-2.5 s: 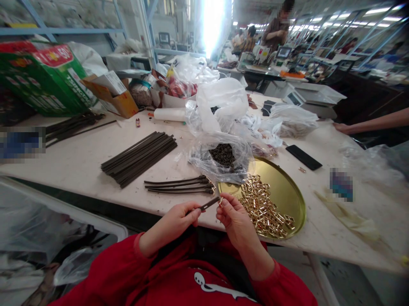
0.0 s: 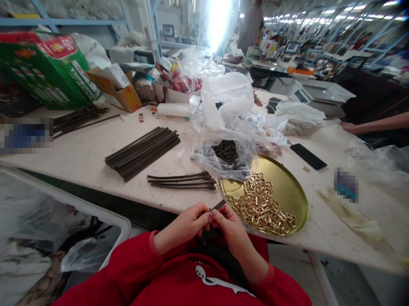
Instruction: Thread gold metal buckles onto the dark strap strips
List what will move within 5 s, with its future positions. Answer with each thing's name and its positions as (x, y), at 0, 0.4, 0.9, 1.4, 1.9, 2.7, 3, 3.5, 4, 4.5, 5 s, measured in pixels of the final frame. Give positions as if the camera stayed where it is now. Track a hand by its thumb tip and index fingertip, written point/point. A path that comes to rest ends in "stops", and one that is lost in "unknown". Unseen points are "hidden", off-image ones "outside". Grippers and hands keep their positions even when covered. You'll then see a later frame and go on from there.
left hand: (212, 214)/(211, 222) (213, 213)/(212, 219) (212, 211)/(209, 216) (208, 212)/(206, 216) (212, 216)/(211, 219) (214, 216)/(212, 221) (212, 213)/(212, 217) (211, 215)/(213, 215) (208, 215)/(212, 216) (208, 214)/(212, 195) (207, 215)/(209, 193)
right hand: (213, 212)/(214, 216) (214, 210)/(215, 210) (217, 217)/(214, 213) (215, 218)/(209, 209) (216, 216)/(213, 219) (215, 217)/(220, 213) (218, 213)/(217, 212) (217, 220)/(211, 211) (217, 213)/(217, 210) (213, 218)/(213, 218) (216, 218)/(210, 214)

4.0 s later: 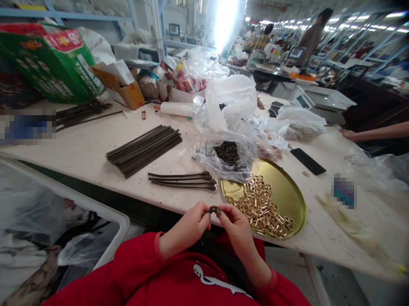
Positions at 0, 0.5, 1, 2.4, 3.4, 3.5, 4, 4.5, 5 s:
dark strap strip: (210, 210) (208, 215) (208, 215) (212, 201) (212, 182) (213, 186) (207, 197) (207, 199) (211, 207)
gold metal buckle: (217, 211) (211, 216) (212, 216) hidden (218, 182) (219, 185) (213, 196) (209, 196) (215, 207)
left hand: (208, 215)/(212, 216) (208, 214)/(212, 195) (207, 214)/(209, 193) (213, 205)/(214, 209) (216, 186)/(215, 192) (217, 189)/(216, 195) (210, 201)/(213, 205) (209, 201)/(215, 192) (212, 207)/(209, 201)
right hand: (217, 213)/(217, 210) (213, 218)/(213, 217) (216, 218)/(210, 213) (219, 188)/(217, 187) (225, 180)/(226, 185) (223, 187)/(224, 192) (213, 199)/(214, 198) (213, 197)/(212, 194) (211, 210)/(210, 205)

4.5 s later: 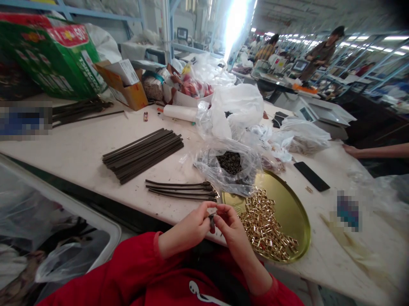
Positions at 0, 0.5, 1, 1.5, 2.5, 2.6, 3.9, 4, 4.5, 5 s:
dark strap strip: (210, 218) (212, 227) (212, 239) (211, 244) (179, 211) (175, 188) (178, 181) stops
gold metal buckle: (212, 212) (217, 226) (216, 240) (216, 244) (212, 212) (205, 188) (211, 188) stops
dark strap strip: hidden hidden hidden hidden hidden hidden (193, 224) (193, 253) (194, 240) (192, 223)
left hand: (211, 219)/(217, 208) (214, 225)/(211, 217) (215, 243)/(214, 239) (214, 249)/(217, 249) (204, 214)/(199, 217) (198, 194)/(196, 195) (192, 217)/(195, 219) (200, 245)/(203, 247) (209, 233)/(212, 227) (215, 207)/(214, 203)
right hand: (216, 215)/(214, 211) (214, 232)/(212, 223) (220, 236)/(222, 240) (220, 241)/(220, 244) (209, 215)/(206, 213) (206, 195)/(203, 192) (243, 207)/(235, 204) (240, 207)/(237, 214) (228, 199)/(229, 206) (218, 191)/(219, 198)

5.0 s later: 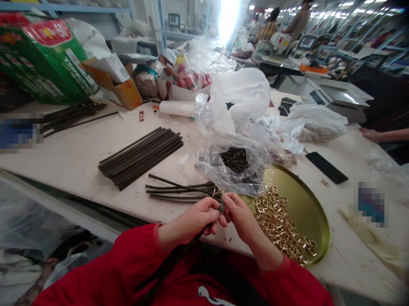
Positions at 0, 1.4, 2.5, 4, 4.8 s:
dark strap strip: (197, 235) (199, 240) (189, 217) (208, 233) (220, 255)
left hand: (221, 216)/(220, 211) (209, 240)/(215, 234) (209, 196)/(210, 194) (217, 234)/(216, 243) (227, 254)/(228, 238)
right hand: (223, 196)/(224, 203) (222, 249)/(222, 257) (237, 166)/(235, 164) (235, 227)/(234, 219) (224, 258)/(222, 241)

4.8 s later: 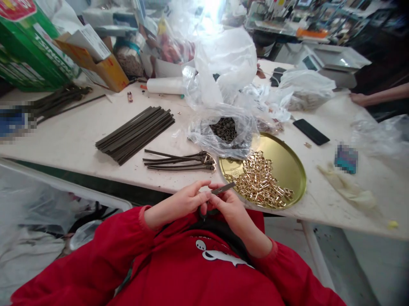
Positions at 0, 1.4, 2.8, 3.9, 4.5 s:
dark strap strip: (206, 196) (200, 179) (200, 187) stops
gold metal buckle: hidden (218, 181) (210, 185) (218, 180) (223, 177)
left hand: (211, 193)/(214, 186) (217, 177)/(213, 183) (206, 187)/(208, 187) (215, 183)/(216, 186) (205, 184)/(205, 193)
right hand: (208, 196)/(208, 188) (218, 184)/(217, 175) (211, 184)/(208, 177) (220, 183)/(217, 178) (227, 177)/(224, 170)

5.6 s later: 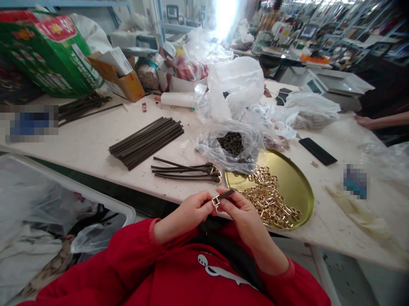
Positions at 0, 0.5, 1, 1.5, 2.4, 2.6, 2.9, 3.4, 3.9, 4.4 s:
gold metal buckle: (216, 202) (215, 204) (219, 201) (217, 202) (218, 206) (215, 204) (212, 204) (214, 208) (216, 211) (218, 211)
left hand: (217, 203)/(216, 211) (215, 200)/(212, 207) (217, 202)/(217, 206) (215, 207)/(219, 204) (217, 207)/(215, 210) (214, 205)/(210, 210) (208, 204)/(207, 208) (216, 211)/(213, 213) (213, 213)/(214, 216) (216, 214)/(217, 215)
right hand: (221, 202)/(218, 192) (219, 202)/(216, 190) (222, 199)/(221, 190) (220, 203)/(220, 194) (222, 208)/(222, 205) (222, 214)/(216, 207) (225, 212)/(216, 207) (217, 213)/(220, 216) (220, 216)/(223, 217) (222, 213)/(222, 213)

